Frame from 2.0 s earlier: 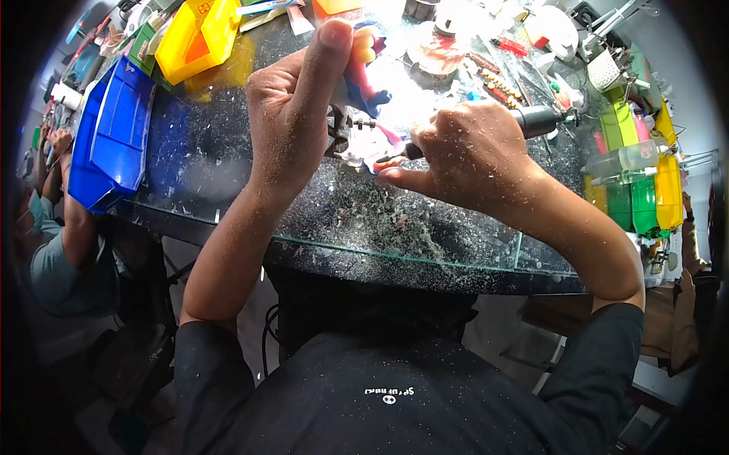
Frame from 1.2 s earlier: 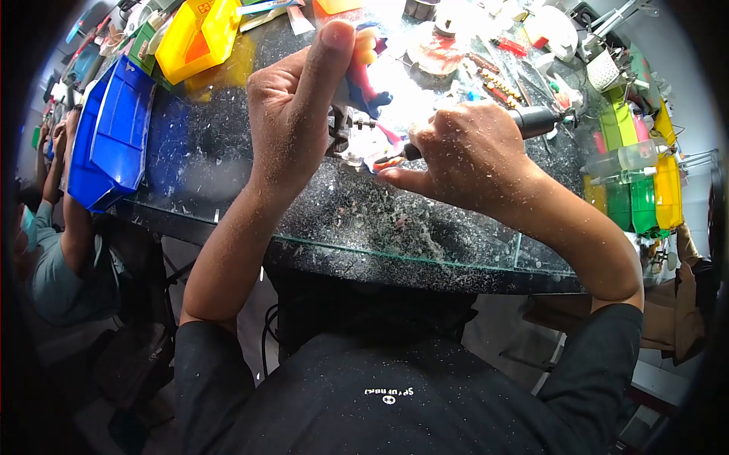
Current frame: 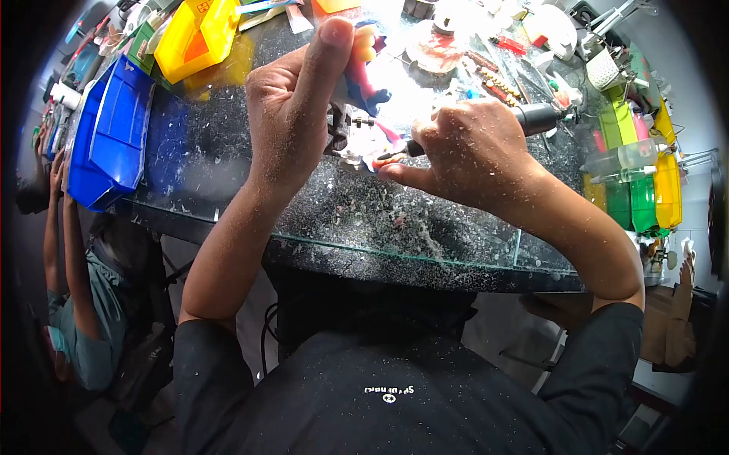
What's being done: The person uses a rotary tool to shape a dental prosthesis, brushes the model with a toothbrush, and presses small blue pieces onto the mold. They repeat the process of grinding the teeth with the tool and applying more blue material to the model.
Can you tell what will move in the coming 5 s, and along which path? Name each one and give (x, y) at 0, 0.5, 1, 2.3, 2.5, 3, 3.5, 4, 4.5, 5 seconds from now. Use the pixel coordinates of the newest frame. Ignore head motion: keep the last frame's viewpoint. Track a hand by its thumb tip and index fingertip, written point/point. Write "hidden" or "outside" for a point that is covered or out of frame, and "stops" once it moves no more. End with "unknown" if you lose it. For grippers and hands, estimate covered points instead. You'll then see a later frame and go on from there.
hinged articulator with denture models: (354, 110) (343, 102) (383, 116) (430, 115) (431, 113) (435, 115) (434, 117) (438, 116) (398, 107) (372, 101)
black rotary tool: (519, 121) (569, 49) (563, 50) (585, 79) (585, 79) (585, 79) (585, 79) (585, 79) (585, 79) (557, 59)
worn piece of blue articulating paper: hidden (482, 152) (482, 152) (433, 151) (437, 150) hidden hidden hidden (495, 124) (502, 122)
left hand: (339, 33)/(372, 56) (276, 22)/(341, 61) (305, 54)/(364, 62) (470, 132)/(427, 77) (469, 131)/(425, 83) (464, 134)/(425, 94) (460, 138)/(423, 98) (458, 134)/(424, 94) (339, 50)/(383, 51) (308, 34)/(363, 62)
right hand: (392, 175)/(437, 149) (535, 65)/(548, 39) (552, 48)/(552, 36) (444, 155)/(451, 148) (447, 149)/(470, 157) (446, 150)/(465, 156) (447, 151)/(468, 158) (448, 151)/(470, 160) (499, 128)/(506, 133) (558, 70)/(557, 47)

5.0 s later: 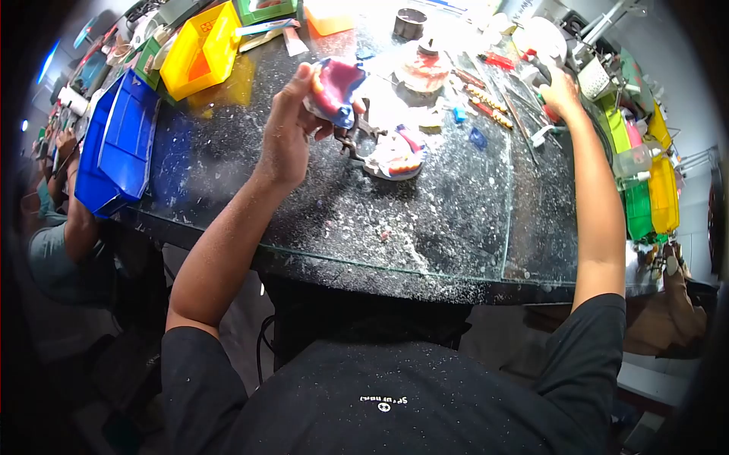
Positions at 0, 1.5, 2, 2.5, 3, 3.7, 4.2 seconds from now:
hinged articulator with denture models: (355, 123) (339, 98) (344, 93) (344, 95) (344, 99) stops
black rotary tool: (546, 73) (491, 126) (491, 116) (491, 112) (491, 114) (489, 111) (490, 108)
left hand: (296, 63)/(348, 86) (309, 25)/(335, 68) (317, 19)/(334, 63) (319, 19)/(339, 64) (322, 24)/(341, 68) stops
right hand: (547, 83)/(546, 60) (380, 158)/(423, 135) (377, 151)/(424, 128) stops

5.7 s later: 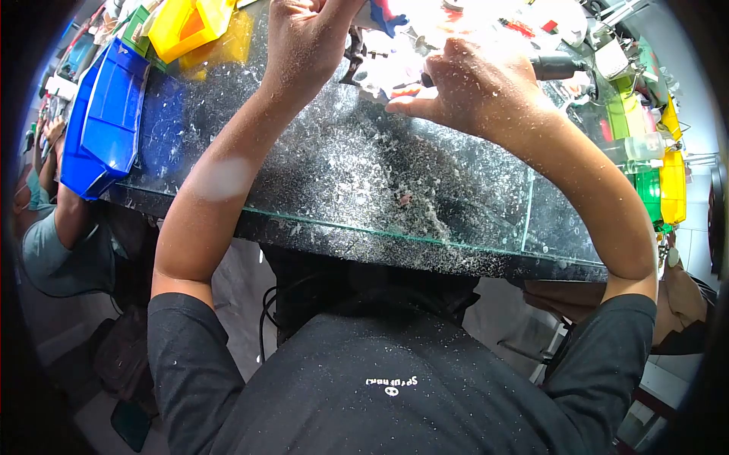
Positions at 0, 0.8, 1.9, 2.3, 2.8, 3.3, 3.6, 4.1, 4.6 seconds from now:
hinged articulator with denture models: (369, 48) (369, 50) (368, 49) (371, 63) (383, 68) (394, 69) (407, 73) (411, 67) (420, 70)
black rotary tool: (529, 69) (528, 69) (548, 66) (600, 38) (582, 54) stops
worn piece of blue articulating paper: hidden hidden hidden (504, 101) (504, 101) (473, 109) (448, 116) (418, 110) hidden
left hand: outside/(373, 14) outside/(370, 15) outside/(342, 13) outside/(347, 6) outside/(372, 23) (353, 17)/(393, 25) (432, 63)/(405, 24) (442, 88)/(411, 38) (447, 89)/(417, 37)
right hand: (396, 114)/(452, 86) (396, 110)/(451, 82) (437, 80)/(489, 54) (584, 28)/(583, 23) (539, 66)/(535, 58) (510, 101)/(513, 103) (459, 117)/(467, 114) (433, 106)/(459, 117) (434, 105)/(468, 120)

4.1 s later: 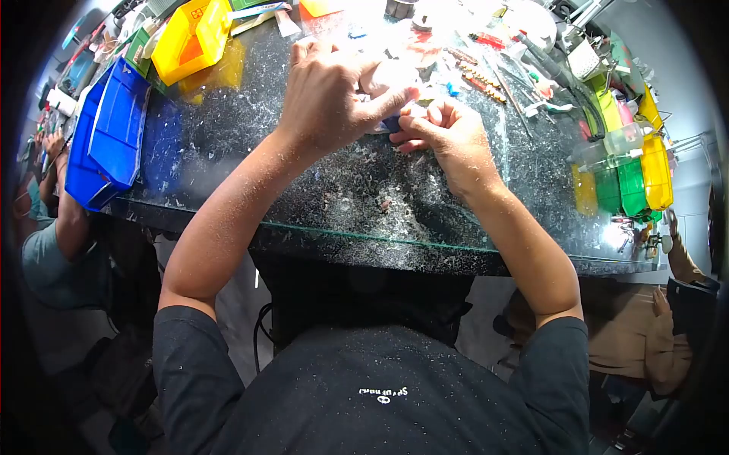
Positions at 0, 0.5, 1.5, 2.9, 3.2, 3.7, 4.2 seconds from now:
hinged articulator with denture models: (383, 85) (391, 87) (391, 92) (333, 80) (337, 81) (345, 82) (348, 84)
black rotary tool: (543, 57) (543, 57) (543, 57) (486, 55) (470, 112) (491, 107) (491, 107)
worn piece of blue articulating paper: (392, 123) hidden hidden (476, 102) stops
left hand: (410, 101)/(382, 59) (414, 102)/(387, 58) (413, 105)/(385, 62) (276, 12)/(312, 19) outside/(347, 32) outside/(356, 38) (307, 2)/(352, 44)
right hand: (404, 118)/(428, 126) (405, 117)/(437, 128) (405, 120)/(432, 130) (460, 55)/(458, 39) (388, 143)/(410, 113) (363, 153)/(408, 127) (364, 158)/(409, 130)

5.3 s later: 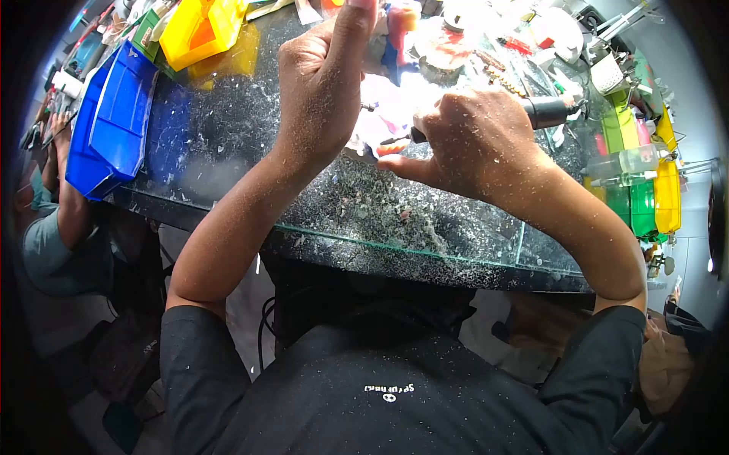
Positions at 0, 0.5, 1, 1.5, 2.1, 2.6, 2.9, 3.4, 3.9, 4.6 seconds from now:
hinged articulator with denture models: (383, 89) (383, 88) (382, 89) (350, 86) (357, 84) (401, 91) (401, 91) (401, 92) (389, 101) (409, 88)
black rotary tool: (526, 114) (525, 114) (524, 114) (524, 117) (568, 51) (561, 65) (567, 57) (572, 72) stops
square piece of blue articulating paper: hidden hidden hidden hidden (385, 23) (385, 23) (385, 23) (385, 23) (414, 55) (461, 119)
left hand: outside/(386, 45) outside/(386, 43) outside/(390, 39) (284, 13)/(325, 11) (271, 40)/(313, 29) (428, 112)/(400, 68) (426, 111)/(397, 70) (428, 116)/(396, 71) (409, 122)/(372, 79) (441, 86)/(407, 76)
right hand: (397, 165)/(441, 139) (392, 165)/(438, 137) (388, 166)/(435, 136) (436, 136)/(480, 117) (556, 39)/(556, 32) (552, 46)/(550, 40) (551, 33)/(549, 26) (425, 52)/(424, 52) (376, 14)/(376, 14) (477, 128)/(469, 128)

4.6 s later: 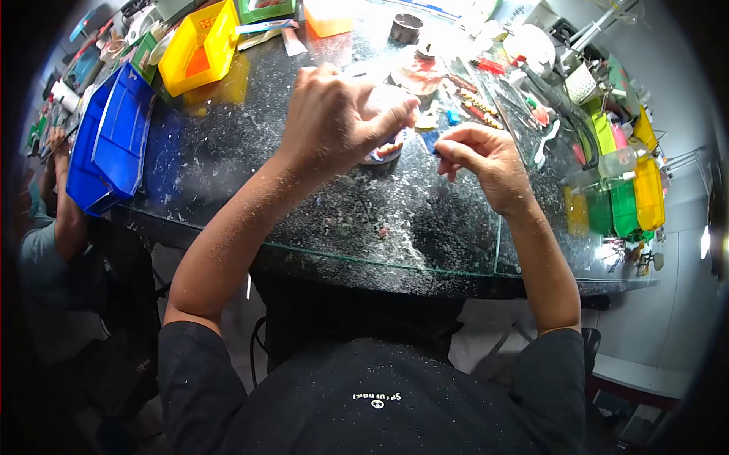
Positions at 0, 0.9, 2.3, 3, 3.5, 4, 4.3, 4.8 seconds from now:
hinged articulator with denture models: (382, 116) (388, 115) (352, 110) (334, 111) (330, 116) stops
black rotary tool: (543, 88) (543, 88) (540, 84) (520, 87) (462, 147) (470, 139) stops
square piece of blue articulating paper: (431, 141) (390, 149) (460, 140) (460, 140) hidden hidden hidden hidden
left hand: (409, 112)/(381, 105) (416, 118)/(371, 106) (283, 61)/(316, 59) (285, 35)/(312, 44) (282, 39)/(310, 49) (286, 41)/(312, 53) (289, 40)/(307, 47) (289, 41)/(298, 42)
right hand: (445, 148)/(439, 149) (400, 152)/(409, 141) (544, 96)/(544, 75) (503, 82)/(501, 69) (354, 188)/(398, 155) (353, 186)/(401, 158) (355, 181)/(396, 160) (356, 180)/(394, 158)

